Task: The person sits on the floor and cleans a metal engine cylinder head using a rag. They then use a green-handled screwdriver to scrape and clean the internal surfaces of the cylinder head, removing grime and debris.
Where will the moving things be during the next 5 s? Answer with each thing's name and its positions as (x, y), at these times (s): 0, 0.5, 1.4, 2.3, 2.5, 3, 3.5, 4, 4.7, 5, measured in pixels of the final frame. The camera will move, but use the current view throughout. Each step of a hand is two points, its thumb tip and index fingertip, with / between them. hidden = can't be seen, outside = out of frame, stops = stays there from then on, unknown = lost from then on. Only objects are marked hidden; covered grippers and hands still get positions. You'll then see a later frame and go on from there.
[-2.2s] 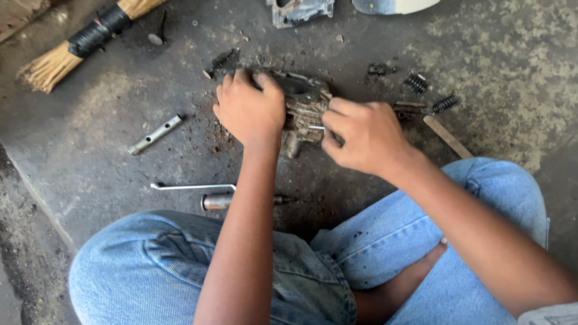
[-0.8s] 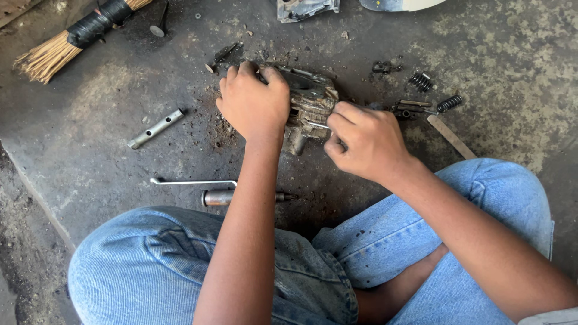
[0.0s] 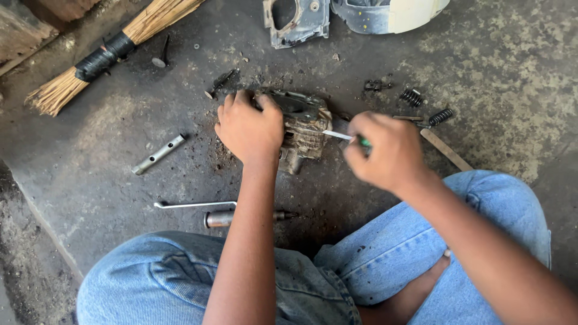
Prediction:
green-handled screwdriver: (352, 139) (349, 151) (333, 154) (337, 154) (333, 156) (333, 155) (333, 151) (325, 158) (331, 159) (335, 154)
right hand: (356, 138)/(355, 135) (349, 156)/(351, 147) (327, 155)/(332, 159) (332, 154)/(344, 162) (331, 159)/(336, 164) (326, 156)/(329, 160) (324, 154)/(329, 165) (318, 162)/(325, 163) (329, 162)/(338, 164) (336, 156)/(342, 158)

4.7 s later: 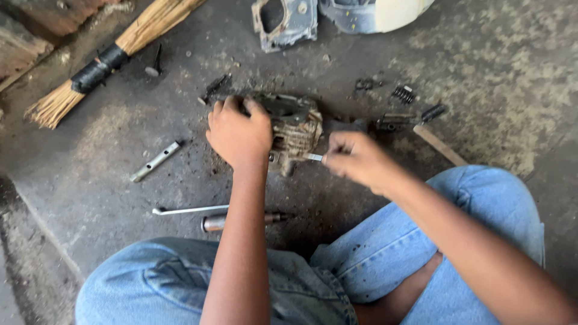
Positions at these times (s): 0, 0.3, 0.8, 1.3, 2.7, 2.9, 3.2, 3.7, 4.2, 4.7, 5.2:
green-handled screwdriver: (326, 159) (331, 153) (333, 147) (331, 150) (328, 149) (321, 154) (328, 147) (329, 147) (327, 145) (328, 150) (324, 155)
right hand: (325, 162)/(333, 164) (331, 156)/(338, 157) (332, 148)/(341, 151) (326, 152)/(335, 155) (325, 152)/(327, 150) (320, 155)/(332, 156) (321, 148)/(327, 149) (326, 147)/(334, 148) (328, 151)/(330, 151) (325, 156)/(328, 156) (319, 161)/(320, 162)

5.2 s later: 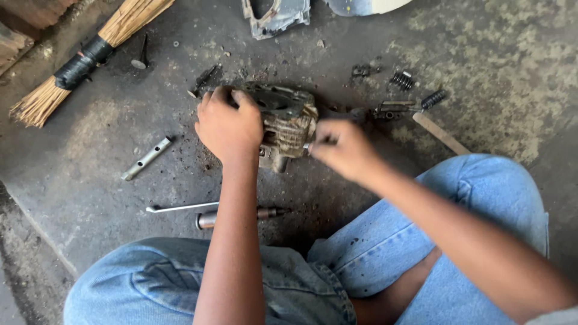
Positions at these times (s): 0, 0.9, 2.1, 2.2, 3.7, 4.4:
green-handled screwdriver: (319, 145) (325, 139) (319, 148) (314, 160) (340, 127) (330, 129)
left hand: (237, 91)/(229, 90) (239, 92)/(229, 90) (240, 92)/(231, 90) (239, 89)/(228, 86) (229, 78)/(225, 91) (234, 83)/(227, 86)
right hand: (313, 151)/(315, 152) (322, 145)/(327, 148) (312, 149)/(312, 145) (310, 164)/(315, 161) (336, 125)/(338, 130) (323, 129)/(327, 128)

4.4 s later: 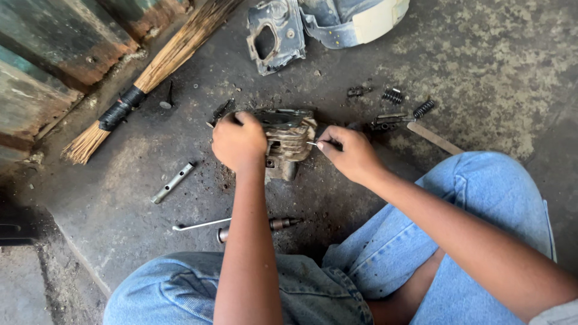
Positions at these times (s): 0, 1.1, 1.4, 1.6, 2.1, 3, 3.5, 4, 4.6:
green-handled screwdriver: (327, 145) (316, 151) (312, 148) (308, 153) (342, 139) (329, 161) (331, 153) stops
right hand: (320, 146)/(324, 144) (319, 149)/(319, 148) (310, 152)/(317, 155) (308, 154)/(311, 155) (342, 141)/(343, 143) (326, 164)/(329, 163) (323, 155)/(320, 151) (328, 158)/(331, 160) (328, 158)/(331, 157)

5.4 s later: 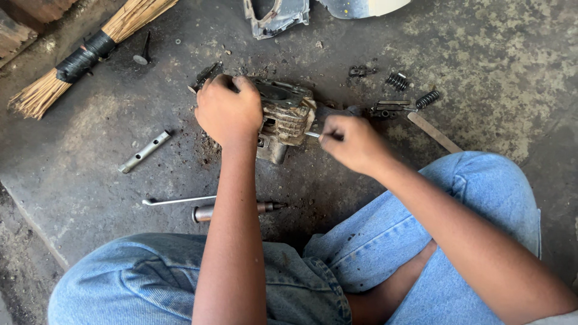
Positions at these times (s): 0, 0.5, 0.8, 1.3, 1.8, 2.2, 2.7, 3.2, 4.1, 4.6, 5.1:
grimy metal cylinder head: (275, 115) (275, 117) (274, 117) (272, 113) (277, 126) (271, 121) (272, 120) (271, 121) (270, 118) stops
green-handled screwdriver: (327, 136) (325, 137) (329, 136) (319, 131) (321, 137) (303, 139) (317, 133) (323, 135) (308, 116) (304, 116) (332, 108)
right hand: (326, 140)/(330, 142) (318, 141)/(321, 140) (324, 139)/(329, 139) (320, 139)/(322, 136) (326, 147)/(326, 137) (304, 142)/(309, 140) (308, 134)/(309, 135) (316, 133)/(318, 132) (321, 121)/(305, 113) (310, 116)/(305, 114) (325, 111)/(329, 107)

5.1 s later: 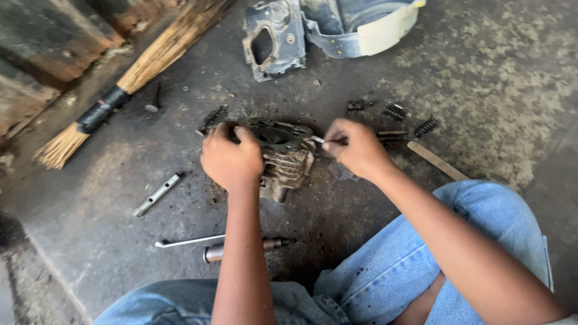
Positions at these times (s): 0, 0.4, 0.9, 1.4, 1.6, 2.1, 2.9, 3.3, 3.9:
green-handled screwdriver: (331, 143) (324, 151) (332, 155) (324, 176) (322, 171) (326, 167) (326, 167) (325, 171) (338, 144)
left hand: (240, 128)/(233, 125) (239, 128)/(232, 127) (239, 127)/(233, 127) (236, 128)/(231, 127) (236, 128)/(230, 128) (238, 128)/(227, 126) (236, 129)/(228, 129) (236, 129)/(229, 128) (231, 131)/(222, 130)
right hand: (324, 146)/(328, 141) (320, 152)/(317, 147) (329, 158)/(328, 156) (323, 181)/(320, 176) (319, 176)/(320, 171) (324, 175)/(324, 172) (322, 174)/(323, 171) (321, 176)/(321, 174) (338, 148)/(336, 144)

